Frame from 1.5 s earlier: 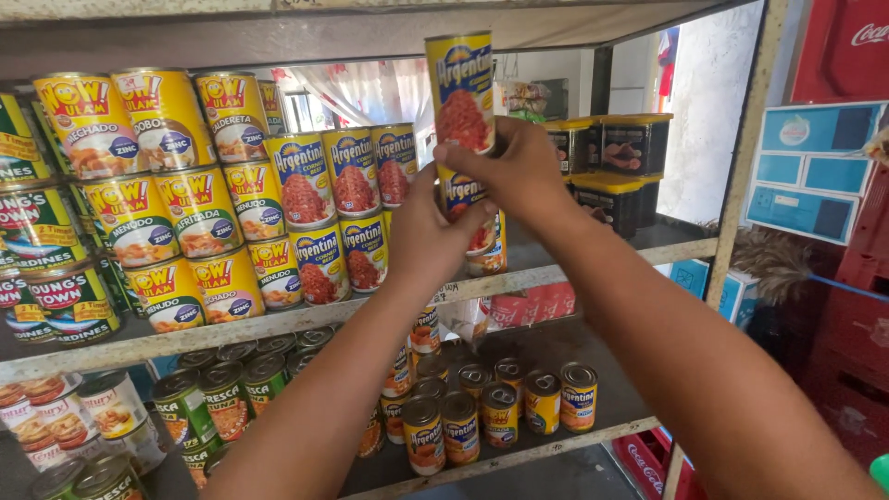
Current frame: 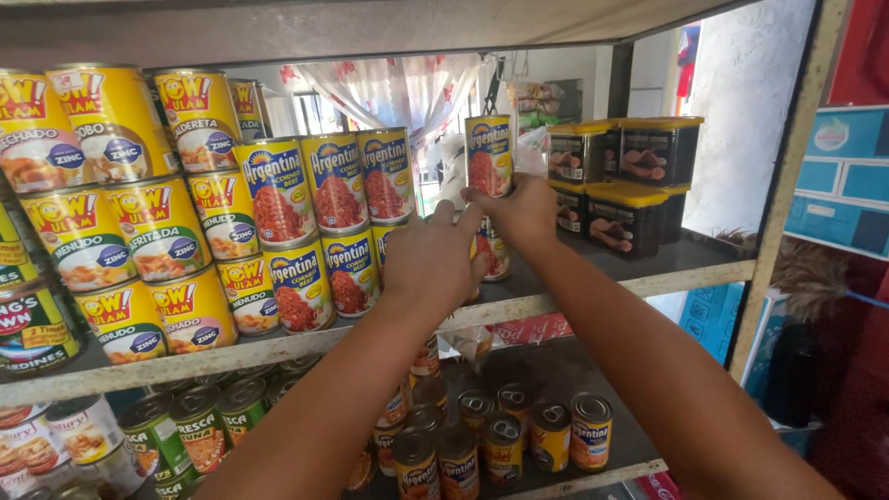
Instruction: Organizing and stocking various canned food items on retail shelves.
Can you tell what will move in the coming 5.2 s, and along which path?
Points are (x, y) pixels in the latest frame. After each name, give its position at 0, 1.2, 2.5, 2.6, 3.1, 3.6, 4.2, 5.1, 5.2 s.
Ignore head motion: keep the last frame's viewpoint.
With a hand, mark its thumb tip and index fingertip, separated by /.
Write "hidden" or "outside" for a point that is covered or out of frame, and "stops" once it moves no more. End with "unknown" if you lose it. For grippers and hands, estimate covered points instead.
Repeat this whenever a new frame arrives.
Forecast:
Argentina corned beef can: (488, 156) (481, 155) (409, 155) (412, 155) (410, 154) (410, 157) (409, 157) (411, 156) (418, 155)
Argentina corned beef can: (492, 250) (484, 238) (426, 216) (426, 213) (426, 215) (427, 218) (428, 219) (428, 221) (434, 225)
Argentina tocino can: (465, 271) (416, 255) (408, 255) stops
left hand: (482, 264)/(469, 209) (439, 267)/(410, 214) (433, 271)/(404, 221) stops
right hand: (466, 195)/(492, 193) (472, 214)/(474, 204) (416, 209)/(424, 208) (418, 210)/(424, 206) (413, 190)/(417, 194) (414, 206)/(423, 204) (415, 202)/(424, 204) (417, 203)/(440, 188) (432, 205)/(459, 193)

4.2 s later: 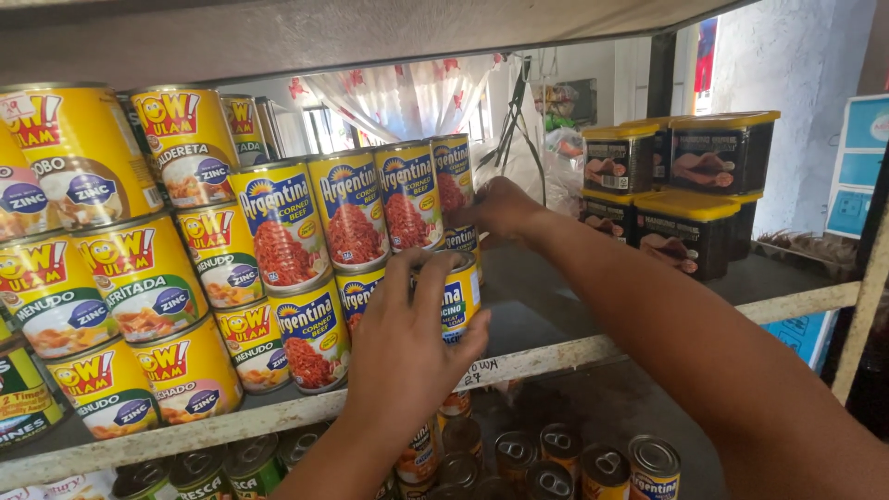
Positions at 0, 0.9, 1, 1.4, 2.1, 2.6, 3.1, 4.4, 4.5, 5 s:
Argentina corned beef can: (453, 175) (452, 175) (459, 200) stops
Argentina tocino can: (457, 299) (453, 297) (454, 298) (491, 280) (718, 478) (615, 493) (624, 466) (628, 474) stops
yellow Wow Ulam lechon paksiw can: (558, 447) (558, 447) (558, 447) (558, 447) (558, 447) (558, 447) (558, 447) hidden hidden (580, 467)
left hand: (482, 316)/(448, 254) (486, 317)/(447, 252) (487, 317)/(450, 254) (532, 316)/(492, 249) outside/(620, 492) outside outside/(562, 488) (581, 443)/(565, 414) (586, 454)/(566, 420) outside/(572, 442)
right hand: (448, 222)/(457, 223) (451, 223)/(474, 204) (466, 224)/(494, 209) (538, 300)/(501, 224) outside/(723, 458) outside/(638, 477) (611, 498)/(656, 446) outside outside outside

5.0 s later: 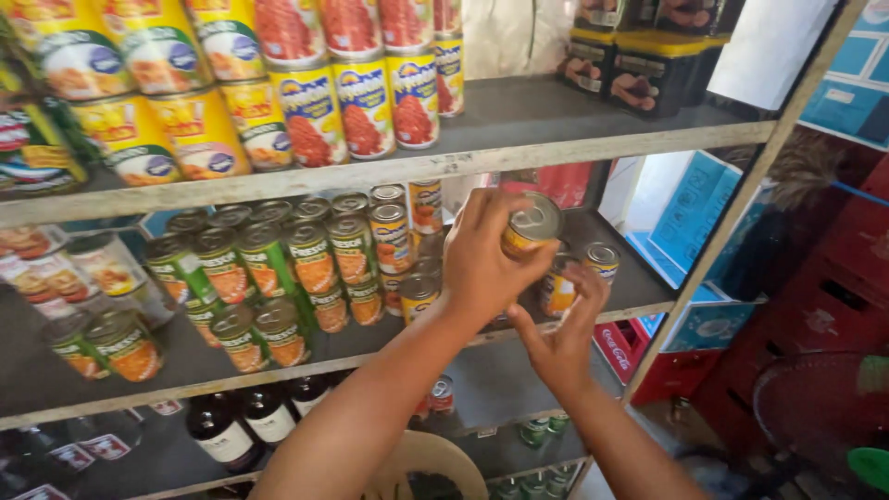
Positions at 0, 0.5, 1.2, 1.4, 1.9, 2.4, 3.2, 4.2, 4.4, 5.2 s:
yellow Wow Ulam lechon paksiw can: (528, 229) (290, 158) (230, 108) (224, 113) (217, 108) (209, 107) outside outside hidden hidden
left hand: (551, 245)/(525, 201) (285, 189)/(209, 72) (221, 135)/(179, 82) (221, 141)/(178, 84) (225, 144)/(159, 48) (239, 142)/(151, 55) (14, 138)/outside (40, 189)/outside (182, 298)/(131, 265) outside
right hand: (518, 303)/(572, 269) (299, 230)/(352, 152) (236, 163)/(270, 111) (238, 166)/(274, 113) (233, 167)/(261, 117) (251, 174)/(257, 112) (99, 200)/(68, 148) (152, 242)/(119, 201) (227, 310)/(202, 267) outside

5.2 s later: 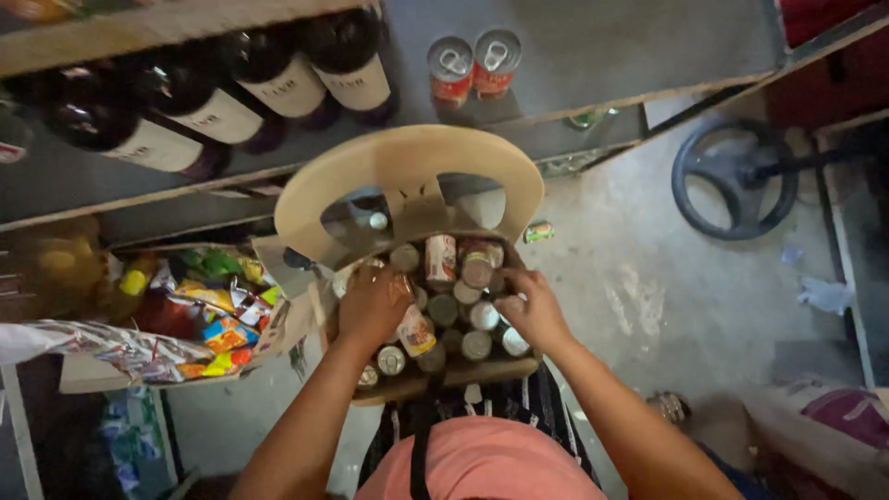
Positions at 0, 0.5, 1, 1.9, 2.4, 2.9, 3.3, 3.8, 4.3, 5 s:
red Uni-Pak squid can: (482, 251) (482, 251) (482, 251) (482, 233) (485, 244) (488, 238) (496, 249) (516, 253) (510, 238) (482, 264)
red Uni-Pak squid can: (450, 72) (450, 72) (450, 72) (450, 72) (450, 72) (450, 72) (450, 72) (440, 54) (409, 97) (269, 366)
light green labelled can: hidden (478, 255) (486, 290) (469, 327) (469, 327) (469, 327) (469, 327) (469, 327) hidden hidden
left hand: (409, 298)/(392, 267) (426, 320)/(395, 279) (422, 316)/(389, 282) (493, 263)/(498, 242) (474, 245)/(467, 229) (480, 244)/(473, 237) (516, 257)/(512, 225) (457, 77)/(422, 20) (442, 121)/(377, 46) (191, 355)/(275, 253)
right hand: (501, 303)/(507, 274) (466, 295)/(465, 260) (498, 310)/(511, 290) (503, 333)/(514, 290) (530, 313)/(537, 280) (519, 275)/(520, 242) (487, 286)/(491, 245) (494, 277)/(508, 248) (482, 255)/(503, 232) (469, 340)/(445, 249)

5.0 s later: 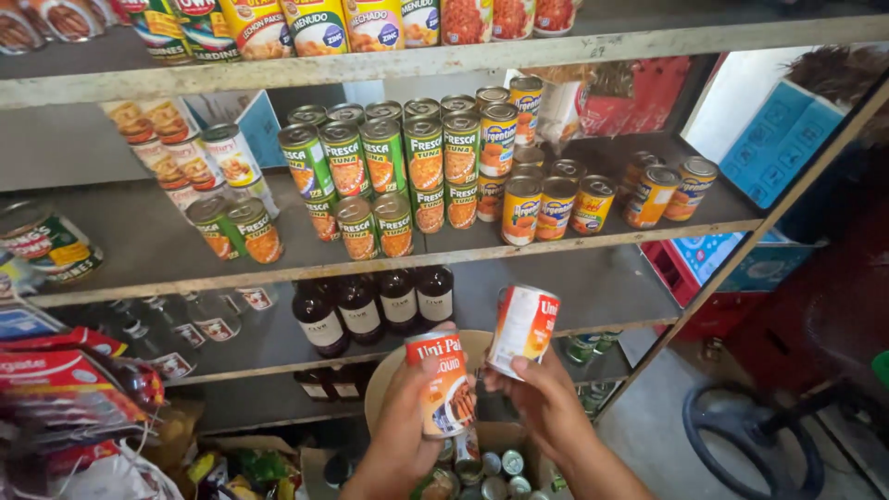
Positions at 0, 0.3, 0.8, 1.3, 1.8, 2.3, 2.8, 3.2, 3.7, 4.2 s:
red Uni-Pak squid can: (522, 331) (565, 363) (620, 380) (619, 362) (543, 368) (372, 180) outside outside outside outside
red Uni-Pak squid can: (440, 383) (492, 425) (548, 456) (564, 455) (512, 444) (339, 279) outside (23, 31) (25, 24) (16, 23)
left hand: (426, 360)/(446, 337) (510, 410)/(494, 381) (566, 450)/(535, 399) (604, 477)/(550, 399) (545, 468)/(493, 391) (387, 300)/(336, 225) outside (18, 23)/outside (18, 11)/outside (9, 11)/outside
right hand: (522, 363)/(507, 340) (556, 403)/(539, 354) (608, 421)/(591, 367) (596, 412)/(591, 363) (518, 432)/(526, 360) (343, 267)/(376, 182) outside outside outside outside

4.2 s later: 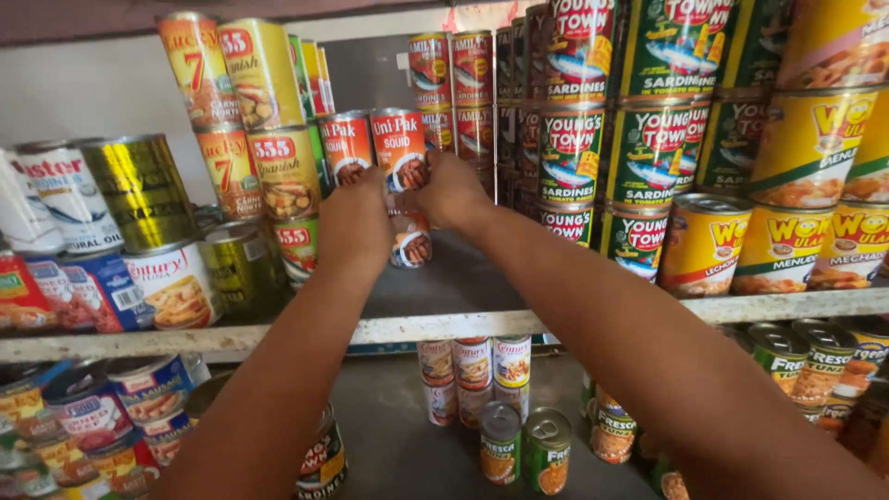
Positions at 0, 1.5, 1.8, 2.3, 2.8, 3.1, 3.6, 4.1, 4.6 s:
red Uni-Pak squid can: (400, 150) (420, 165) (420, 165) hidden hidden hidden hidden hidden hidden
left hand: (406, 224)/(380, 191) (399, 205)/(395, 210) (457, 277)/(460, 277) outside outside outside outside/(860, 487) outside outside
right hand: (393, 205)/(413, 176) (428, 197)/(440, 176) (579, 431)/(582, 365) outside outside outside outside outside outside

